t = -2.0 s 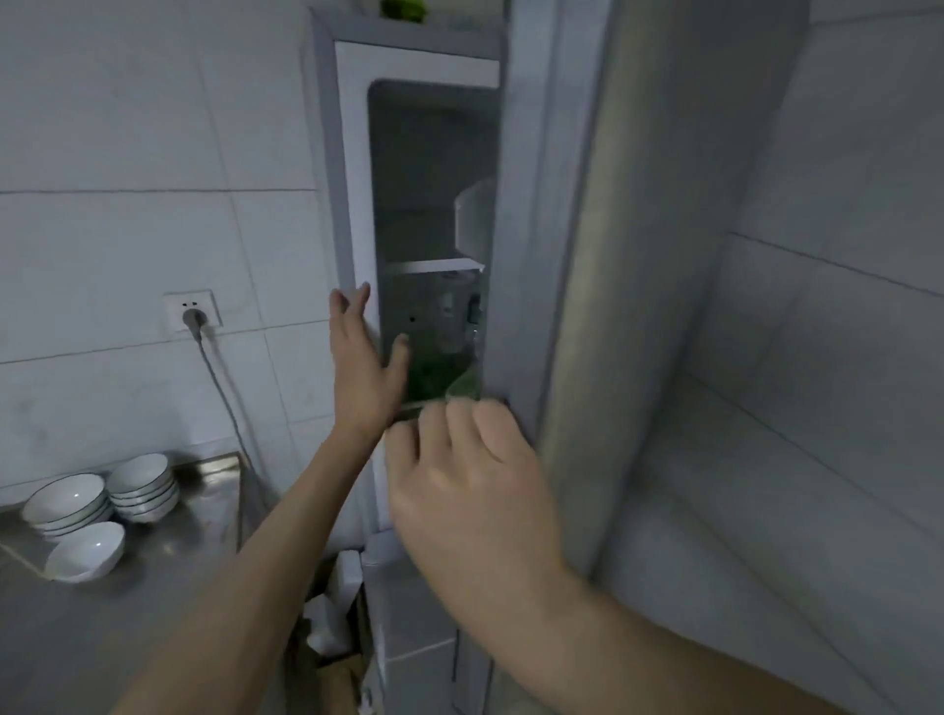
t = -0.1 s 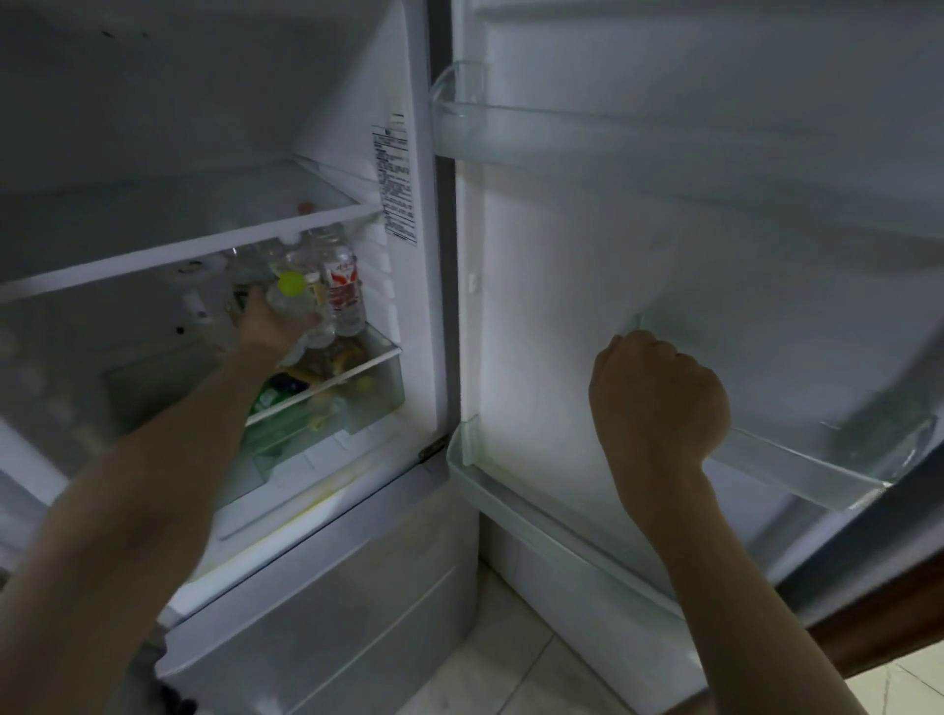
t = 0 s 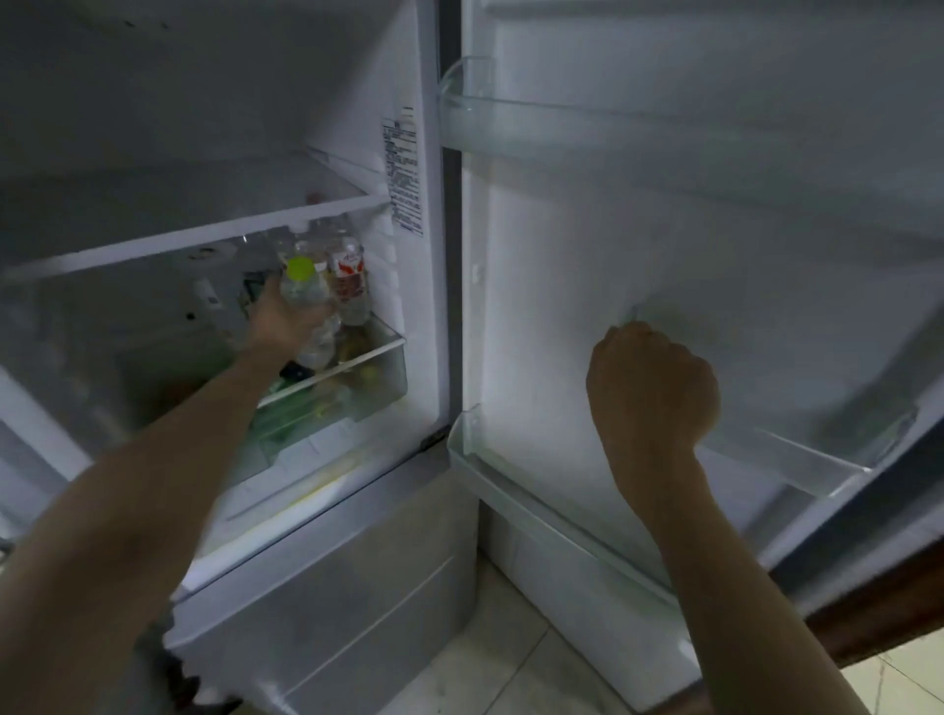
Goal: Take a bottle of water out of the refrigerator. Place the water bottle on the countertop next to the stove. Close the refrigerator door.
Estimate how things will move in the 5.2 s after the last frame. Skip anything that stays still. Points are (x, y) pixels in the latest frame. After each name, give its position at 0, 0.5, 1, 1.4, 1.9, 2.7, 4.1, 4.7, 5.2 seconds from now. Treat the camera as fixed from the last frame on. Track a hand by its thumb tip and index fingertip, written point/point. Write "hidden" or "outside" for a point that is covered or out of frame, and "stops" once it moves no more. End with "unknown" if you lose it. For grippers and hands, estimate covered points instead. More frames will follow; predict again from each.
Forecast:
gray refrigerator door: (693, 295) (641, 370) stops
clear water bottle with green cap: (308, 313) (264, 467) outside hidden hidden hidden hidden hidden hidden
left hand: (338, 304)/(302, 289) (275, 418)/(243, 403) outside unknown
right hand: (633, 368)/(636, 392) (516, 411)/(519, 409) outside outside outside unknown

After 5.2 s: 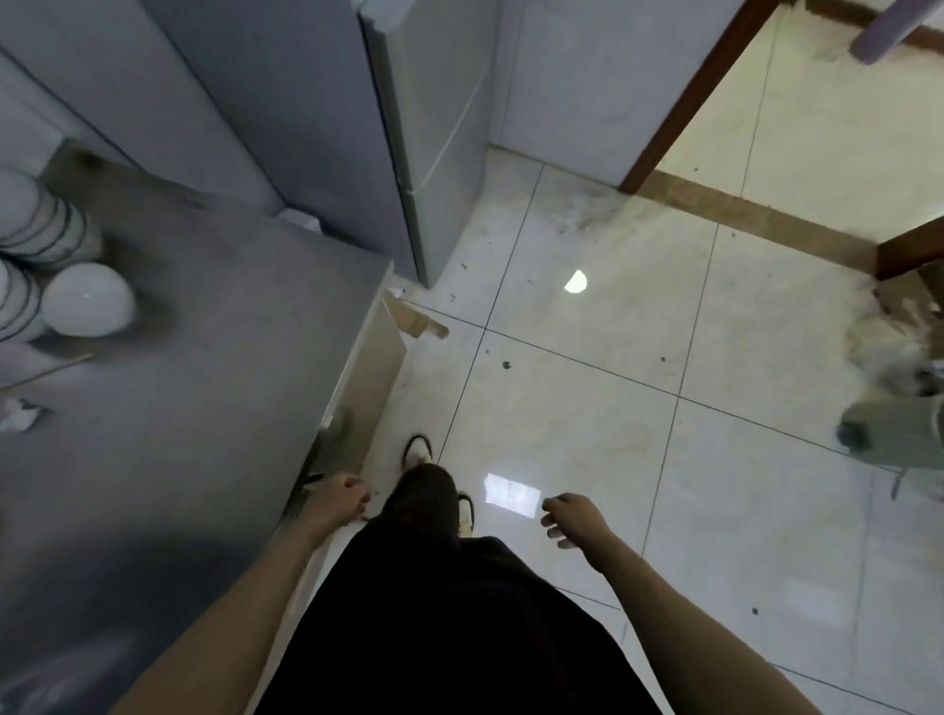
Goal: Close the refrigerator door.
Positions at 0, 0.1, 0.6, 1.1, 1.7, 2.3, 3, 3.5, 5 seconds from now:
left hand: (365, 487)/(369, 498) (372, 475)/(372, 482) (501, 227)/(505, 237) (552, 162)/(554, 169) (572, 69)/(572, 80) outside outside outside outside
right hand: (550, 514)/(545, 523) (555, 432)/(550, 442) (669, 334)/(660, 347) (724, 177)/(719, 185) (709, 60)/(705, 77) outside outside outside outside

